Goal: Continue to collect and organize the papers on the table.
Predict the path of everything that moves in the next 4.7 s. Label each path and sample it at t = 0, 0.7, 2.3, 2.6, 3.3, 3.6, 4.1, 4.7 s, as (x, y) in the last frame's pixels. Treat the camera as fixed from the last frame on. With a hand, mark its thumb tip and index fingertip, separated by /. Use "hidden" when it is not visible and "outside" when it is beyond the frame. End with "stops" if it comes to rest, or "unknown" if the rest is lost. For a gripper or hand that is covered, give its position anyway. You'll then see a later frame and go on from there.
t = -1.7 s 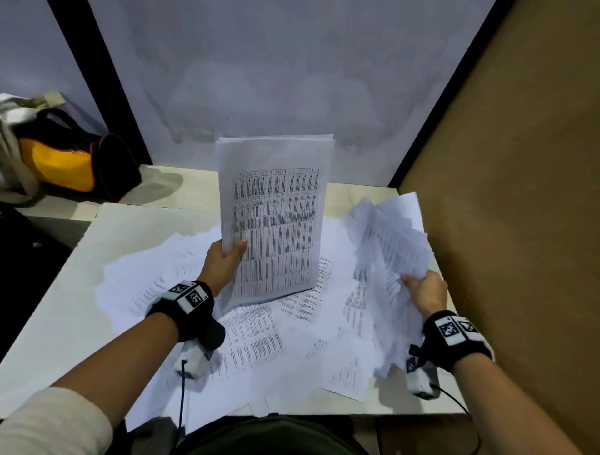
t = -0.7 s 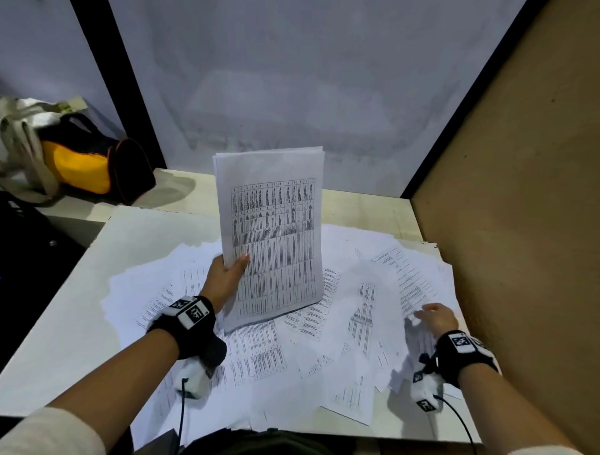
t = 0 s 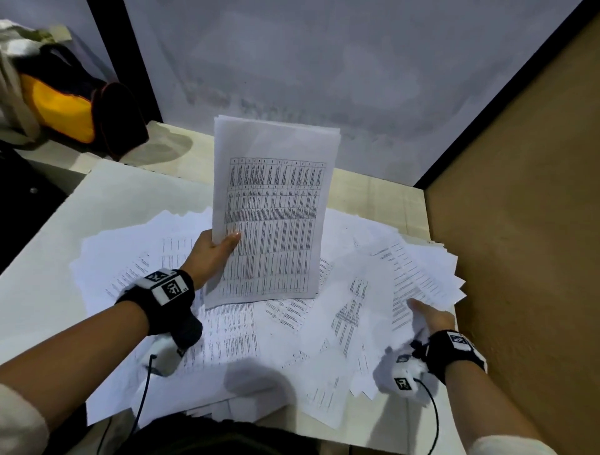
stack of printed papers: (272, 212) (264, 223) hidden (298, 220) (304, 205) (298, 204) (292, 205) (296, 215)
bunch of loose printed sheets: (410, 281) (423, 259) (297, 241) (314, 223) hidden hidden hidden hidden
right hand: (406, 303)/(412, 305) (442, 278)/(454, 264) (366, 242)/(365, 215) (367, 228)/(378, 210) (358, 216)/(370, 198) (354, 203)/(366, 187) (337, 199)/(360, 173) (348, 207)/(355, 194)

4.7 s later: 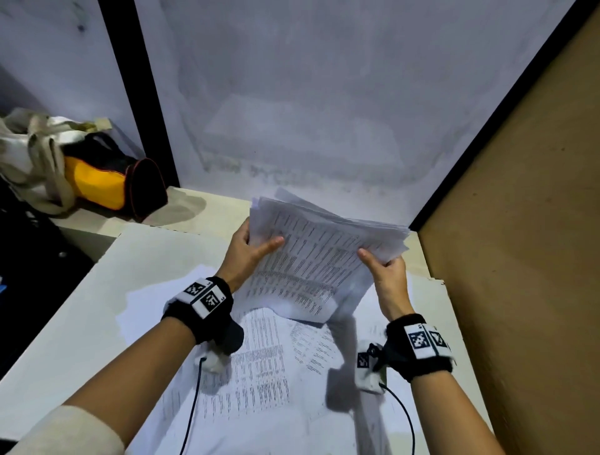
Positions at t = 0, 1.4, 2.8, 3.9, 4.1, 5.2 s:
stack of printed papers: (314, 261) (324, 261) (312, 267) (310, 270) (307, 266) (271, 269)
left hand: (288, 239)/(277, 222) (283, 267)/(276, 242) (270, 221)/(273, 222) (269, 237)/(251, 218) (269, 257)/(256, 235) (238, 281)/(231, 294)
right hand: (357, 251)/(361, 240) (363, 262)/(371, 246) (367, 228)/(362, 232) (348, 257)/(355, 250) (341, 269)/(339, 263) (374, 353)/(390, 353)

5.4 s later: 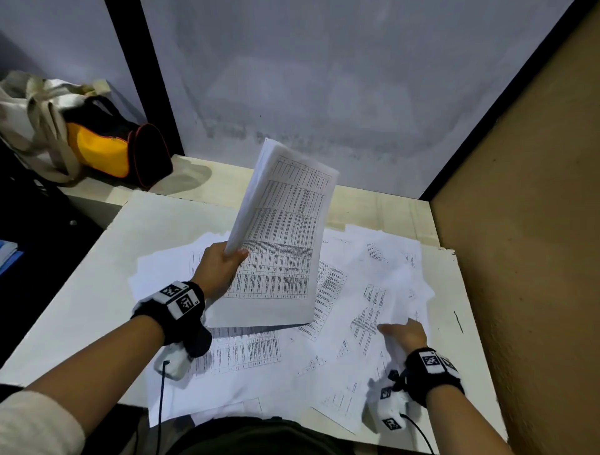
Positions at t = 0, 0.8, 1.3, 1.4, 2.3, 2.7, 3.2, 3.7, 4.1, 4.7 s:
stack of printed papers: (277, 238) (283, 245) (289, 244) (287, 245) (290, 308) (320, 225) (322, 228) (322, 215) (320, 215) (330, 215)
few loose printed sheets: (377, 305) (387, 288) (398, 264) (414, 265) (341, 214) (335, 192) hidden hidden hidden hidden
left hand: (246, 249)/(237, 261) (251, 253)/(243, 265) (256, 254)/(248, 267) (254, 254)/(247, 267) (280, 251)/(275, 256) (272, 202)/(280, 213) (291, 229)/(287, 220) (295, 221)/(289, 220) (293, 219)/(289, 216) (291, 214)/(288, 212)
right hand: (366, 326)/(392, 326) (392, 314)/(397, 311) (435, 277)/(435, 279) (457, 267)/(456, 266) (376, 262)/(374, 243) (369, 244)/(376, 250) (352, 253)/(362, 238) (411, 207)/(411, 198) (335, 83)/(345, 59) (437, 192)/(429, 199)

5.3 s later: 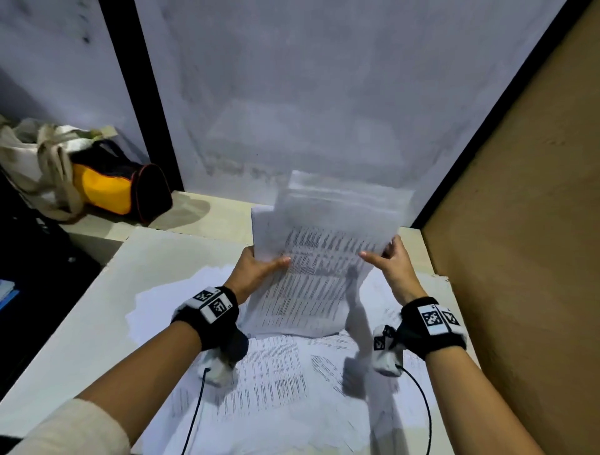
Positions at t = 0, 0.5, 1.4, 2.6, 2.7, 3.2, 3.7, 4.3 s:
stack of printed papers: (319, 261) (310, 252) (300, 270) (272, 265) (274, 265) (268, 272) (278, 276) (287, 279)
several loose printed sheets: hidden hidden (391, 296) (391, 296) (385, 294) (390, 305) (404, 312) (409, 348)
left hand: (287, 257)/(287, 254) (284, 234)/(280, 221) (258, 214)/(273, 214) (240, 278)/(234, 290) (241, 278)/(234, 291) (235, 284)/(229, 300) (244, 288)/(238, 301) (254, 289)/(247, 305)
right hand: (355, 255)/(370, 233) (334, 248)/(359, 229) (351, 214)/(349, 225) (389, 333)/(419, 352) (378, 337)/(408, 350) (395, 325)/(406, 324) (439, 302)/(439, 305) (441, 331)/(440, 336)

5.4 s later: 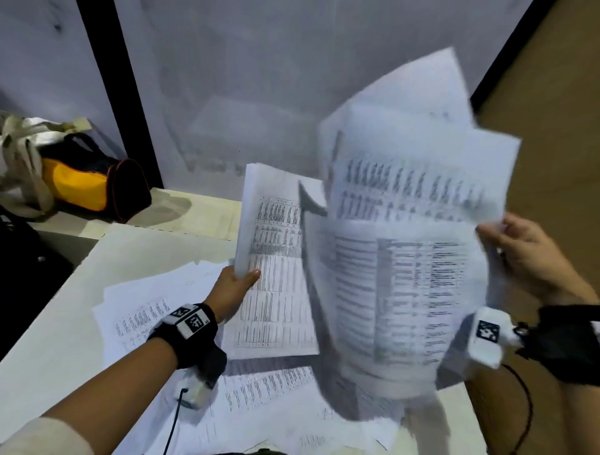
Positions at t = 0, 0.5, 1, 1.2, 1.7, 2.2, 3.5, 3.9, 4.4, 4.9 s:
stack of printed papers: (277, 265) (294, 265) (311, 264) (307, 242) (310, 250) (303, 240) (300, 239) (294, 246) (289, 251) (286, 252)
several loose printed sheets: (408, 244) (315, 269) (314, 262) hidden hidden hidden hidden hidden hidden hidden
right hand: (476, 224)/(467, 218) (374, 256)/(367, 245) (353, 264)/(353, 252) (356, 253)/(357, 243) (354, 263)/(385, 239) (294, 286)/(292, 276) (311, 255)/(329, 237) (320, 243)/(328, 232) (316, 257)/(334, 242) (359, 193)/(356, 210)

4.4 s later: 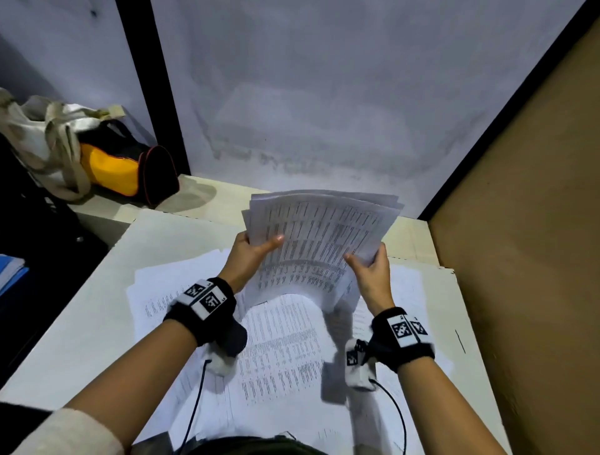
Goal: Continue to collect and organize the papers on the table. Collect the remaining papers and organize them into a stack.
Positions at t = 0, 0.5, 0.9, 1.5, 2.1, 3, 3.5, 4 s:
stack of printed papers: (314, 246) (312, 247) (314, 246) (317, 250) (303, 251) (307, 244) (304, 242) (295, 245)
left hand: (284, 235)/(277, 224) (285, 225)/(279, 213) (275, 188)/(283, 201) (275, 190)/(277, 189) (277, 233)/(258, 215) (269, 234)/(258, 221) (260, 228)/(262, 217) (253, 223)/(250, 210)
right hand: (341, 253)/(361, 238) (393, 188)/(389, 207) (400, 197)/(386, 209) (394, 210)/(376, 208) (333, 253)/(353, 234) (338, 260)/(354, 245) (346, 254)/(348, 241) (336, 243)/(338, 233)

